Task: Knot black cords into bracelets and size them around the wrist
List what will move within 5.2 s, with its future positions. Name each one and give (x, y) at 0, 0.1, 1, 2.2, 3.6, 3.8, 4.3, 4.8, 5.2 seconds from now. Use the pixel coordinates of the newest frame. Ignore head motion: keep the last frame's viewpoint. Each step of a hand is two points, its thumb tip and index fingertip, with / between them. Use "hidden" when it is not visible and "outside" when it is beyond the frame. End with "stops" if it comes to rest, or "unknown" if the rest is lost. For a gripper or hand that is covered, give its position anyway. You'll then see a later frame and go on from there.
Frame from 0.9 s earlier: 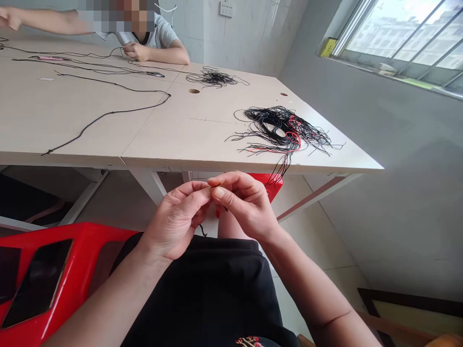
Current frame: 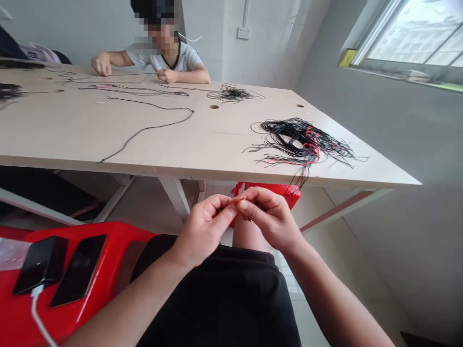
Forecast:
black knotted cord: (236, 204) (236, 203) (234, 208) (239, 213) (218, 209) (201, 199) (209, 201) (232, 213) (208, 202)
left hand: (243, 203)/(241, 206) (239, 201)/(239, 206) (240, 209)/(236, 212) (245, 211)/(242, 219) (223, 206)/(223, 214) (209, 191)/(210, 196) (196, 188)/(196, 191) (239, 220)/(235, 227) (214, 207)/(214, 207)
right hand: (239, 203)/(238, 206) (236, 205)/(235, 204) (235, 208)/(237, 212) (246, 213)/(242, 217) (228, 205)/(217, 208) (218, 200)/(219, 191) (226, 213)/(227, 217) (215, 174)/(221, 174) (218, 197)/(216, 190)

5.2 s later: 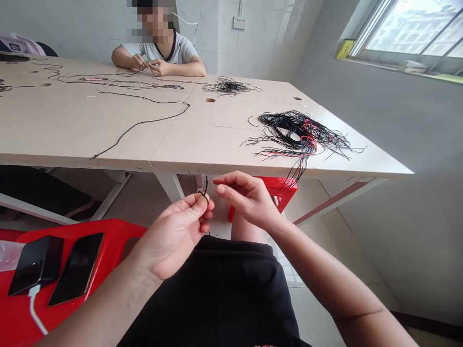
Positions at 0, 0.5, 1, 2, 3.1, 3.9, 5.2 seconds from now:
black knotted cord: (205, 196) (213, 193) (216, 195) (220, 190) (225, 187) (221, 188) (219, 198)
left hand: (210, 200)/(211, 200) (221, 194)/(219, 198) (221, 194)/(220, 203) (225, 189)/(222, 194) (228, 186)/(224, 189) (231, 184)/(226, 189) (229, 199)/(219, 196)
right hand: (214, 190)/(212, 183) (220, 199)/(217, 195) (221, 196)/(220, 196) (224, 201)/(222, 201) (230, 191)/(227, 197) (226, 198)/(219, 193) (229, 199)/(221, 199)

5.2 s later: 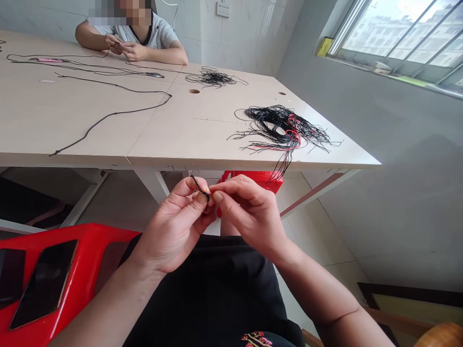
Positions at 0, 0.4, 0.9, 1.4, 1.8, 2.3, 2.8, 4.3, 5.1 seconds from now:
black knotted cord: (206, 196) (209, 200) (206, 204) (211, 206) (216, 204) (212, 202) (213, 199) (213, 187) (214, 188)
left hand: (216, 196)/(206, 193) (219, 199)/(208, 199) (214, 205)/(204, 200) (219, 208)/(209, 200) (223, 206)/(214, 198) (216, 207)/(209, 198) (224, 200)/(212, 194) (215, 190)/(212, 188) (211, 189)/(213, 191)
right hand: (217, 196)/(208, 196) (216, 206)/(212, 208) (212, 207)/(210, 214) (217, 207)/(218, 218) (221, 210)/(226, 214) (216, 206)/(218, 207) (223, 202)/(224, 212) (214, 194)/(219, 197) (217, 193)/(217, 199)

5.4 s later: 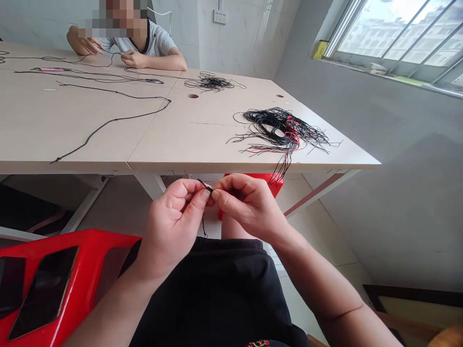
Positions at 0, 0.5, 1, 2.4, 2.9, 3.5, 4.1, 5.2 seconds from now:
black knotted cord: (210, 191) (212, 190) (212, 191) (204, 201) (208, 203) (209, 205) (207, 206) (214, 207)
left hand: (209, 191)/(210, 194) (211, 193)/(211, 194) (210, 191)/(212, 192) (209, 203)/(200, 194) (213, 207)/(205, 199) (215, 205)/(206, 201) (210, 208)/(204, 200) (219, 205)/(209, 205)
right hand: (214, 195)/(213, 201) (216, 196)/(221, 202) (217, 197)/(220, 206) (211, 206)/(209, 212) (218, 211)/(222, 216) (217, 210)/(220, 216) (215, 211)/(217, 215) (221, 211)/(224, 219)

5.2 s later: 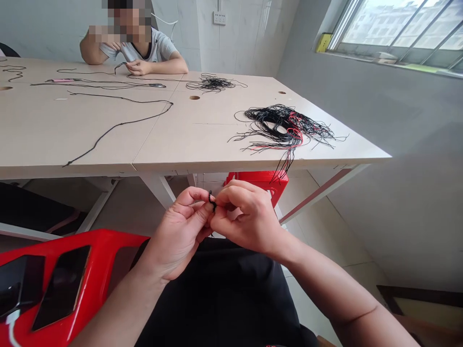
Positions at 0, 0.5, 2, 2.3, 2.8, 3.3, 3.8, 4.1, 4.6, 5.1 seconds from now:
black knotted cord: (213, 204) (212, 203) (201, 199) (201, 198) (204, 199) (205, 200) (207, 202) (208, 202) (214, 199) (215, 200)
left hand: (218, 202)/(209, 202) (212, 195)/(213, 197) (199, 189)/(195, 193) (199, 188)/(194, 193) (197, 190)/(195, 193) (197, 195)/(193, 195) (192, 195)/(191, 196) (195, 194)/(192, 197) (185, 195)/(186, 192) (213, 206)/(215, 199)
right hand: (221, 207)/(224, 216) (220, 205)/(226, 211) (204, 206)/(196, 202) (203, 206)/(200, 203) (211, 203)/(205, 209) (204, 210)/(207, 201) (213, 209)/(207, 198) (217, 205)/(212, 204) (226, 191)/(225, 201) (219, 193)/(223, 204)

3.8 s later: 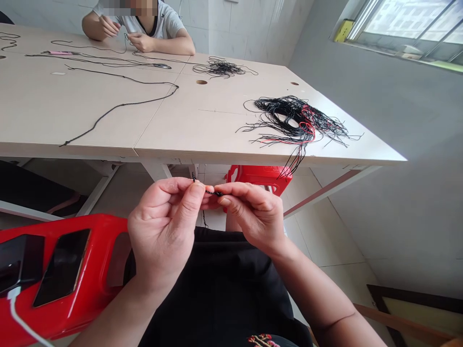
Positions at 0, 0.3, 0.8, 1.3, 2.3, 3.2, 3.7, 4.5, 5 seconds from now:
black knotted cord: (215, 194) (216, 194) (222, 191) (223, 192) (211, 188) (223, 197) (215, 191) (217, 204) (221, 204)
left hand: (200, 186)/(197, 187) (202, 184)/(199, 187) (190, 184)/(191, 182) (220, 199)/(222, 191) (210, 195)/(209, 195) (215, 201)/(217, 196) (215, 198)/(215, 202) (213, 212)/(221, 203) (215, 211)/(224, 203)
right hand: (220, 201)/(215, 190) (226, 198)/(220, 197) (236, 183)/(234, 194) (229, 185)/(232, 198) (229, 200)/(225, 192) (227, 196)/(226, 199) (235, 199)/(215, 182) (235, 200)/(233, 203) (223, 206)/(223, 208)

